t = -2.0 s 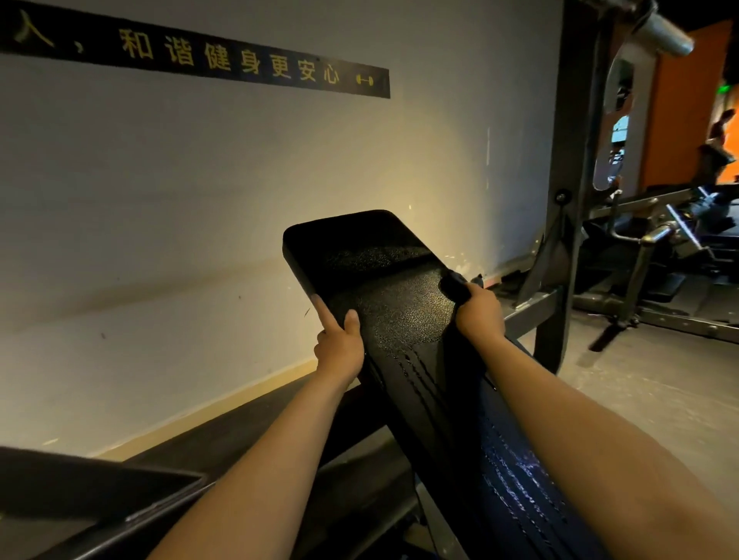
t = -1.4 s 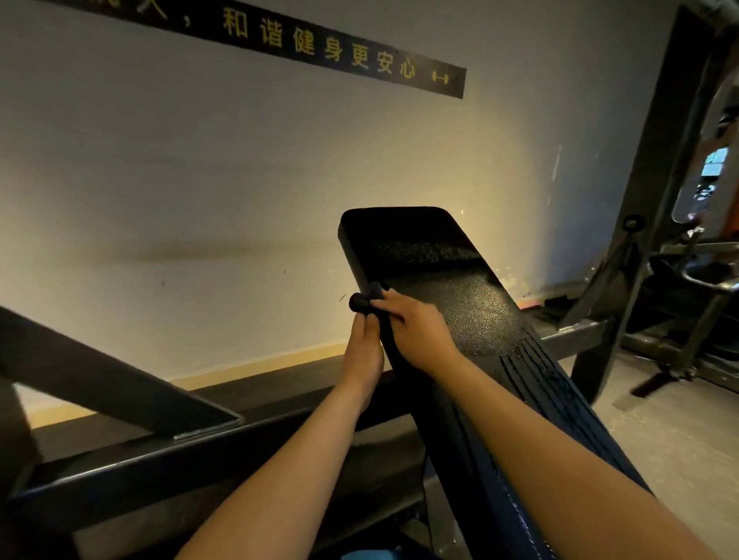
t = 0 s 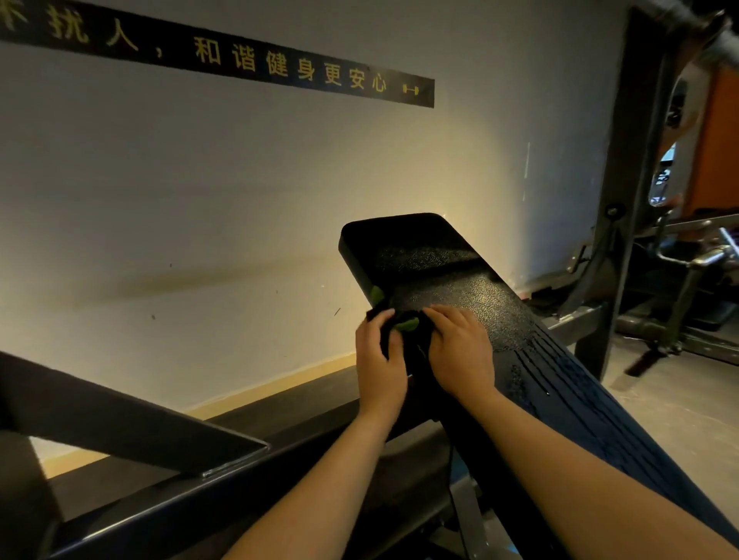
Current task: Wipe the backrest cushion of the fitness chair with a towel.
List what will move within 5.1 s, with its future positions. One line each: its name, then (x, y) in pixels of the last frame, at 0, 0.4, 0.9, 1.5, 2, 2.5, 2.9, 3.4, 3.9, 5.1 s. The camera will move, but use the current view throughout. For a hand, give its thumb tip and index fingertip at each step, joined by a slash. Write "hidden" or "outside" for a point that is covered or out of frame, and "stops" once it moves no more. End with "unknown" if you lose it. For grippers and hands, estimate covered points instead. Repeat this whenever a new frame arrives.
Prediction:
dark gray and green towel: (398, 320) (403, 309) (426, 338) (438, 344) (440, 316) (412, 307) (436, 291) (385, 312) (425, 312) (520, 291)
left hand: (399, 330)/(397, 310) (401, 316)/(405, 314) (430, 356)/(433, 348) (446, 362)/(445, 354) (454, 343)/(432, 295) (431, 343)/(421, 310) (431, 346)/(403, 318) (428, 350)/(402, 317) (431, 346)/(413, 317) (464, 319)/(452, 290)
right hand: (436, 330)/(428, 310) (441, 329)/(431, 312) (453, 334)/(432, 312) (465, 327)/(449, 313) (434, 329)/(433, 301) (428, 317)/(414, 295) (452, 303)/(431, 280) (400, 312)/(378, 296) (440, 327)/(428, 297) (535, 309)/(527, 289)

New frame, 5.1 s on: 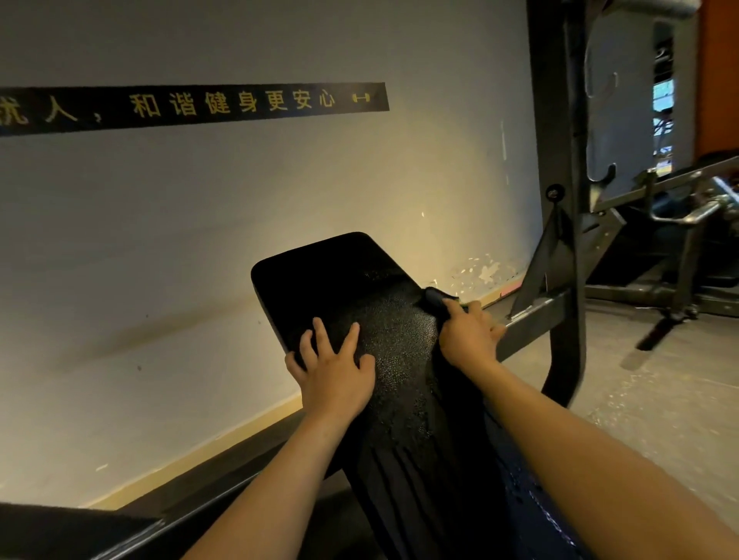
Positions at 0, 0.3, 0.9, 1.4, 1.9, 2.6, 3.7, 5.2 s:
dark gray and green towel: (439, 304) (436, 309) (414, 286) (369, 290) (377, 329) (355, 379) (420, 371) (353, 492)
left hand: (363, 351)/(354, 319) (366, 351)/(355, 320) (364, 353)/(354, 321) (361, 353)/(338, 320) (361, 356)/(344, 324) (351, 412)/(311, 379) (347, 423)/(307, 395) (349, 509)/(360, 507)
right hand: (454, 322)/(448, 300) (444, 333)/(438, 303) (428, 309)/(420, 281) (377, 302)/(361, 282) (398, 347)/(380, 320) (380, 400)/(362, 370) (447, 400)/(429, 363) (387, 495)/(373, 459)

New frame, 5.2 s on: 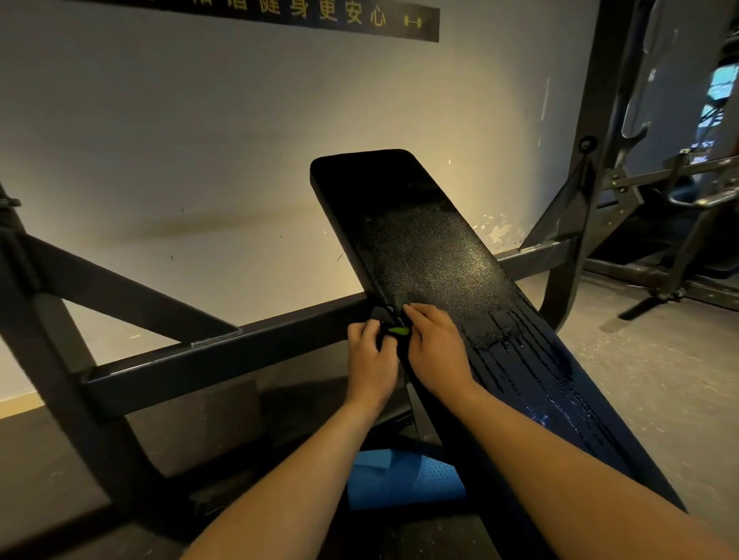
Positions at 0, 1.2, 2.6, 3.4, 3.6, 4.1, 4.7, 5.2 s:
dark gray and green towel: (390, 323) (414, 327) (434, 354) (436, 375) (432, 350) (425, 338) (415, 332) (439, 327)
left hand: (387, 332)/(395, 332) (414, 329)/(410, 326) (427, 358)/(428, 350) (428, 401)/(429, 371) (445, 380)/(424, 321) (427, 372)/(399, 324) stops
right hand: (415, 328)/(407, 307) (451, 345)/(441, 325) (465, 367)/(446, 333) (446, 357)/(443, 331) (422, 361)/(419, 319) (424, 366)/(411, 349) (424, 351)/(404, 331) (447, 348)/(428, 329)

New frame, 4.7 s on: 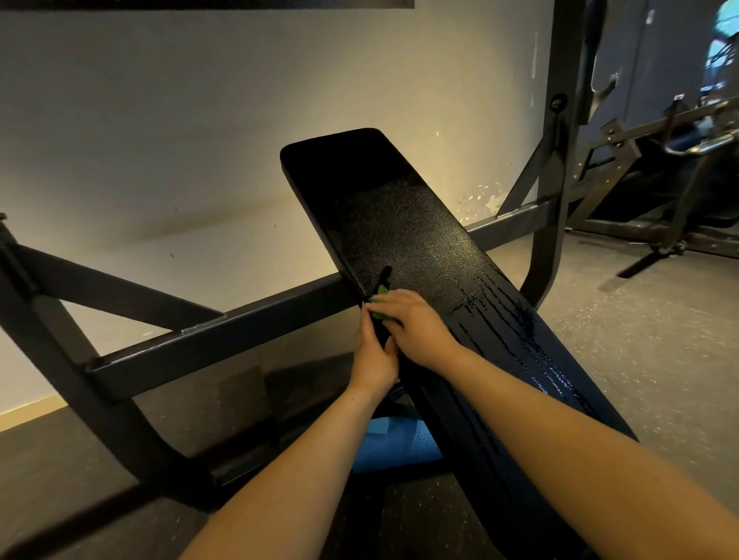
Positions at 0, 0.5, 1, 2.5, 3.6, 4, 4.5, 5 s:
dark gray and green towel: (381, 303) (403, 296) (428, 293) (484, 254) (504, 275) (502, 276) (491, 270) (475, 260)
left hand: (397, 335)/(370, 298) (397, 336)/(366, 300) (399, 341)/(389, 295) (448, 281)/(441, 252) (447, 285)/(445, 257) (447, 286)/(446, 257) (447, 290)/(445, 259) (446, 292)/(445, 261)
right hand: (390, 319)/(371, 302) (411, 315)/(394, 299) (433, 317)/(414, 294) (486, 266)/(482, 247) (506, 291)/(505, 270) (506, 292)/(500, 268) (492, 300)/(479, 272) (474, 292)/(457, 267)

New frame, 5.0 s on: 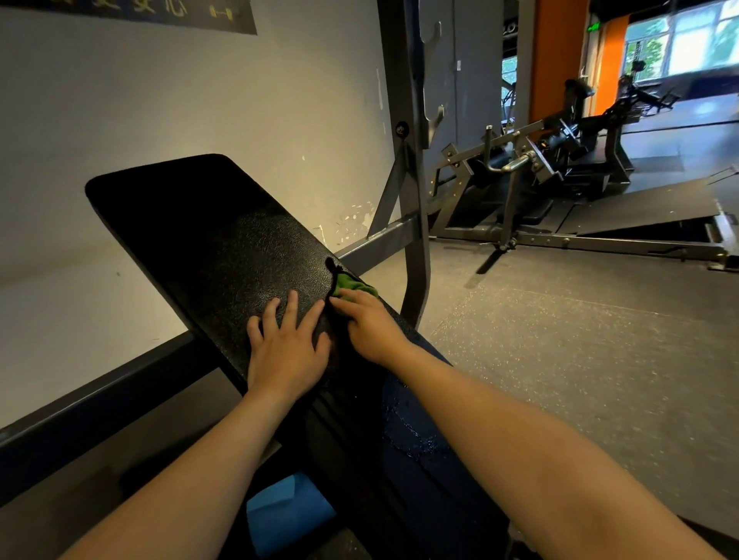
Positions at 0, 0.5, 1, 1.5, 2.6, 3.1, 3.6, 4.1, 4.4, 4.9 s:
dark gray and green towel: (350, 289) (356, 315) (343, 335) (329, 365) (305, 397) (210, 432) (258, 406) (246, 388) (260, 427) (282, 434)
left hand: (323, 331)/(317, 296) (321, 342)/(316, 306) (309, 374)/(292, 340) (299, 397)/(264, 358) (281, 431)/(236, 394) (191, 435)/(182, 410) (257, 408)/(256, 393) (263, 395)/(257, 371) (291, 447)/(284, 422) (317, 456)/(308, 419)
right hand: (354, 323)/(332, 299) (356, 347)/(331, 325) (349, 373)/(319, 351) (341, 414)/(309, 396) (314, 427)/(283, 409) (211, 458)/(189, 415) (289, 413)/(274, 382) (292, 417)/(275, 384) (320, 430)/(309, 401) (336, 439)/(321, 408)

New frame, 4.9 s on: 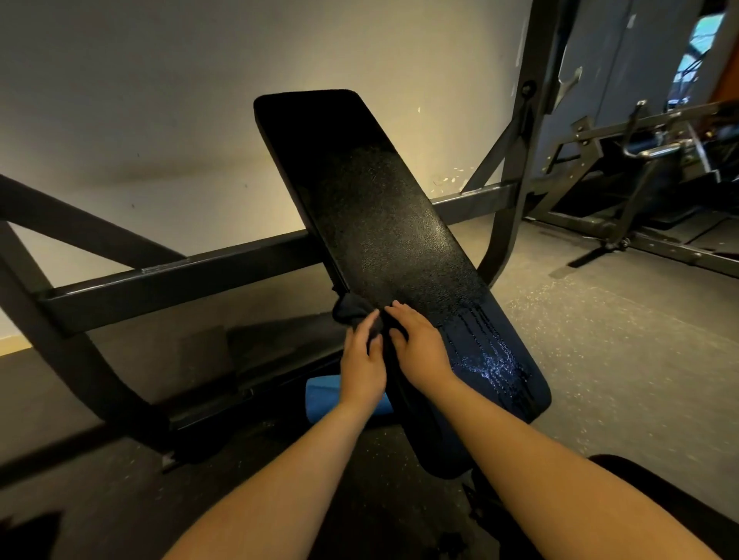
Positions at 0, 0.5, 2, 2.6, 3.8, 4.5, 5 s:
dark gray and green towel: (357, 311) (360, 314) (385, 371) (417, 314) (400, 311) (388, 312) (404, 332)
left hand: (377, 333)/(377, 307) (377, 328)/(378, 304) (404, 392)/(403, 356) (381, 355)/(361, 317) (388, 360)/(360, 321) (390, 369)/(360, 336) (388, 364)/(364, 342)
right hand: (394, 329)/(387, 305) (400, 334)/(395, 310) (417, 364)/(415, 340) (409, 340)/(409, 314) (387, 342)/(387, 306) (383, 344)/(387, 312) (395, 361)/(401, 328)

